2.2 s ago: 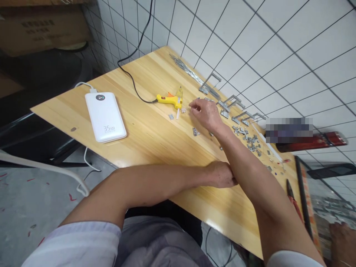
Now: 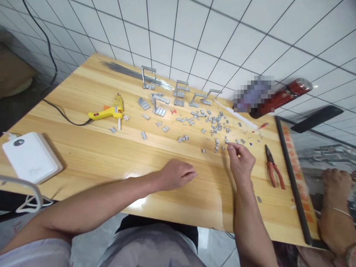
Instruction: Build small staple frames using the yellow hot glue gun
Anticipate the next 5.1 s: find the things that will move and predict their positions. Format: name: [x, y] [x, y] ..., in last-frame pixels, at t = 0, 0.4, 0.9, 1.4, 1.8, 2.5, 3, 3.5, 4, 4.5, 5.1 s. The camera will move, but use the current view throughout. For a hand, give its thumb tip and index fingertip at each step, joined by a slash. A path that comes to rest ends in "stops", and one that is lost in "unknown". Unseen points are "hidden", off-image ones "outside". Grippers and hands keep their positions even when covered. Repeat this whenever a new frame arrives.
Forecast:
yellow hot glue gun: [113, 111] [113, 111] [113, 111] [113, 111] [115, 110] [111, 118] [116, 127] [115, 128] [115, 130] [118, 130] [120, 133]
left hand: [195, 174]/[188, 180] [194, 172]/[187, 177] [198, 171]/[190, 174] [98, 113]/[103, 109] [107, 116]/[109, 106] [97, 123]/[106, 113] [103, 133]/[111, 126] [101, 134]/[110, 128] [104, 134]/[112, 128] [105, 135]/[115, 129] [109, 136]/[117, 131]
right hand: [230, 146]/[227, 145] [230, 146]/[227, 144] [207, 148]/[204, 147] [193, 157]/[189, 158] [191, 157]/[188, 159] stops

